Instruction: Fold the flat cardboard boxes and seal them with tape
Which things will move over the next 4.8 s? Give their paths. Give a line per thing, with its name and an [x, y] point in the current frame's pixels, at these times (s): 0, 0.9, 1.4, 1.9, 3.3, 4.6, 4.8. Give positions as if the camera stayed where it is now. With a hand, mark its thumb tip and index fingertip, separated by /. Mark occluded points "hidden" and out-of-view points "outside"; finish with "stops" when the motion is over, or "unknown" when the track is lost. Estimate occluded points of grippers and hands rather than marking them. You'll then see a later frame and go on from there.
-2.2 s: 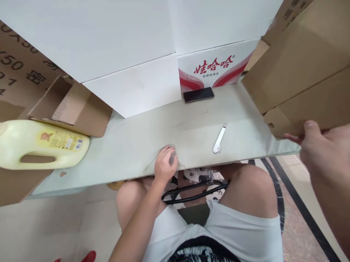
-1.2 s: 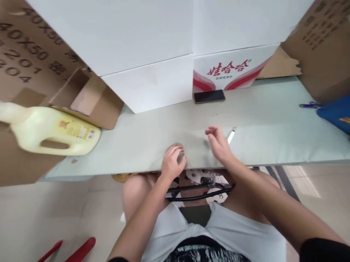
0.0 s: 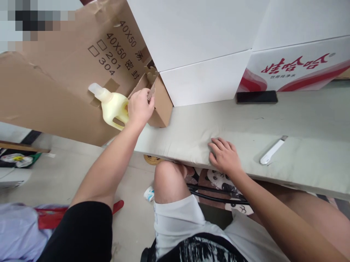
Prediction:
small taped cardboard box: [155, 100] [216, 127] [219, 128] [216, 130] [213, 134] [229, 136] [237, 145]
left hand: [152, 99]/[152, 93] [188, 144]/[192, 140] [193, 145]/[195, 140] [180, 140]/[174, 131] [190, 134]/[186, 117] [203, 149]/[216, 152] [218, 162]/[232, 170]

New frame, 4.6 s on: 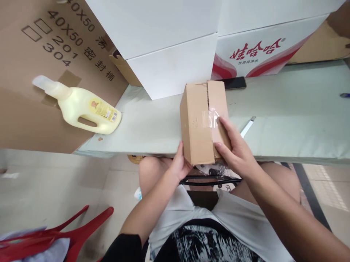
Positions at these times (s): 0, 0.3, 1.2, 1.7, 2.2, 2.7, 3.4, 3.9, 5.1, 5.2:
small taped cardboard box: [204, 122] [212, 130] [214, 132] [217, 132] [217, 132] [217, 131] [214, 131] stops
white utility knife: [248, 127] [248, 127] [248, 127] [248, 130] [262, 131] [273, 136] [240, 140] [237, 141] [233, 140] [233, 140]
left hand: [183, 140]/[196, 141] [199, 151]/[212, 155] [217, 130]/[212, 113] [212, 132]/[211, 112] [214, 131]/[213, 116] [216, 132]/[212, 113] [219, 131]/[209, 108] [205, 124]/[208, 110] stops
right hand: [214, 144]/[217, 116] [219, 142]/[220, 121] [221, 146]/[221, 127] [237, 139]/[239, 135] [260, 130]/[259, 124] [257, 123]/[253, 126] [224, 129]/[218, 127] [221, 129]/[217, 128] [219, 130]/[215, 129] [218, 131]/[215, 129]

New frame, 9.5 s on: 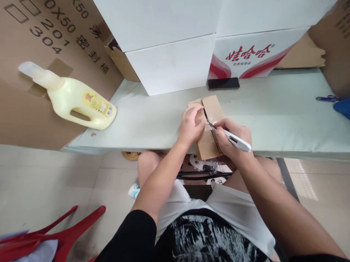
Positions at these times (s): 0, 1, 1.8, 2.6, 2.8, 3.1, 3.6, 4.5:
small taped cardboard box: [208, 127] [209, 127] [212, 128] [192, 132] [189, 134] [195, 132] [205, 133] [204, 128]
white utility knife: [232, 138] [241, 144] [268, 133] [252, 129] stops
left hand: [204, 118]/[205, 109] [203, 118]/[204, 109] [203, 118]/[204, 110] [182, 127]/[180, 121] unknown
right hand: [219, 129]/[214, 130] [226, 135]/[220, 138] [253, 120]/[252, 121] [224, 147]/[224, 135] [217, 151]/[217, 139] [226, 149]/[224, 139] [225, 151]/[225, 146] [220, 152]/[227, 154]

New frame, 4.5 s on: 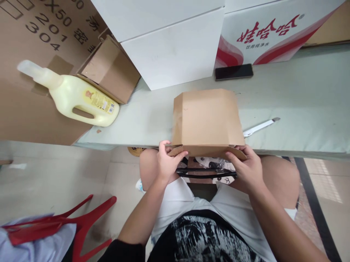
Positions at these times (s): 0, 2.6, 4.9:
small taped cardboard box: [208, 124] [217, 152] [308, 31]
left hand: [187, 151]/[173, 144] [180, 127]/[182, 125] [204, 128]/[205, 127]

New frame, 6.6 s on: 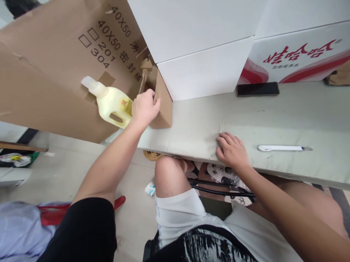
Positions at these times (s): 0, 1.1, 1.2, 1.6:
open brown cardboard box: [156, 98] [218, 119] [219, 121] [231, 122]
left hand: [159, 101]/[157, 99] [193, 125]/[198, 102] [193, 127]/[198, 102] [210, 121]/[219, 96]
right hand: [219, 146]/[216, 140] [238, 151]/[238, 132] [228, 163]/[228, 146] [226, 153]/[235, 156]

